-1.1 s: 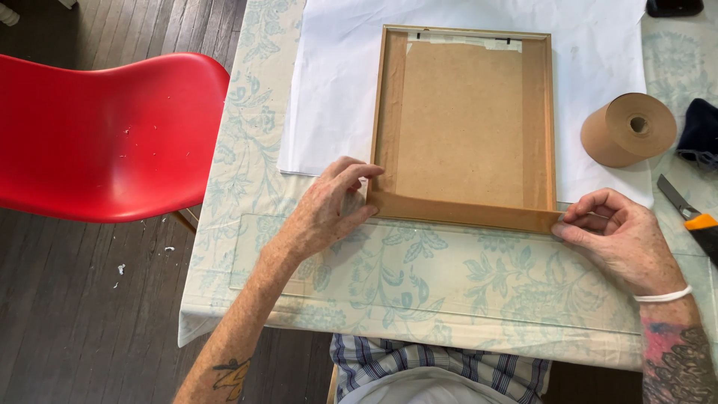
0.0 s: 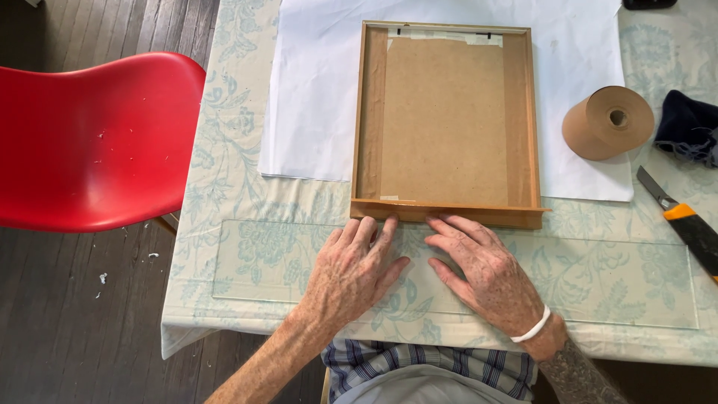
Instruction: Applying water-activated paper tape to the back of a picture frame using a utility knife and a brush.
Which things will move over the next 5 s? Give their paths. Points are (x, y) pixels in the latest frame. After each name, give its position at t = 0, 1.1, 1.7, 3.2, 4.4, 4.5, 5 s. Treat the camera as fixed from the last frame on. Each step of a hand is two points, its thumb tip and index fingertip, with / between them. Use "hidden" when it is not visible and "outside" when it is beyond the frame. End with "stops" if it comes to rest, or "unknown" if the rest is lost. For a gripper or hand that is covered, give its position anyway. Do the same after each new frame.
left hand: (407, 260)/(393, 220) (362, 224)/(362, 226) (362, 217)/(353, 232) (365, 222)/(364, 229) (366, 229)/(366, 233) (363, 226)/(361, 232) (364, 231)/(362, 219)
right hand: (432, 261)/(429, 239) (406, 251)/(397, 240) (406, 245)/(397, 238) (493, 230)/(496, 237) (517, 232)/(519, 242) (532, 234)/(535, 245) (541, 247)/(545, 244)

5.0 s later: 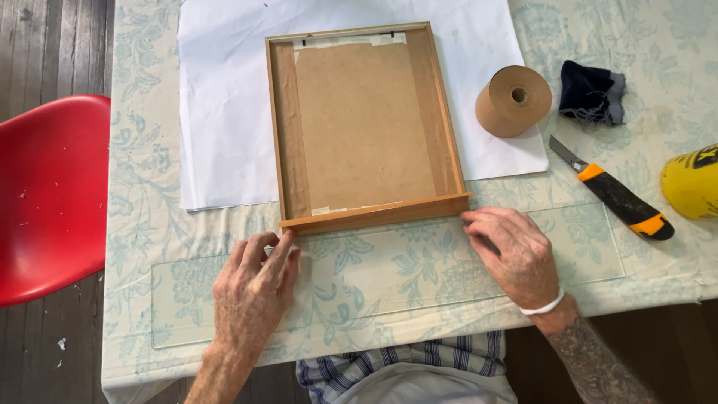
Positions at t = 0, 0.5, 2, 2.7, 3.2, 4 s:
left hand: (295, 247)/(289, 236) (285, 237)/(287, 238) (292, 242)/(272, 206) (287, 150)/(265, 122) (279, 154)/(268, 129) (296, 256)/(274, 215)
right hand: (468, 230)/(469, 227) (469, 216)/(470, 226) (447, 225)/(451, 186) (438, 116)/(433, 105) (449, 119)/(439, 111) (370, 252)/(349, 223)

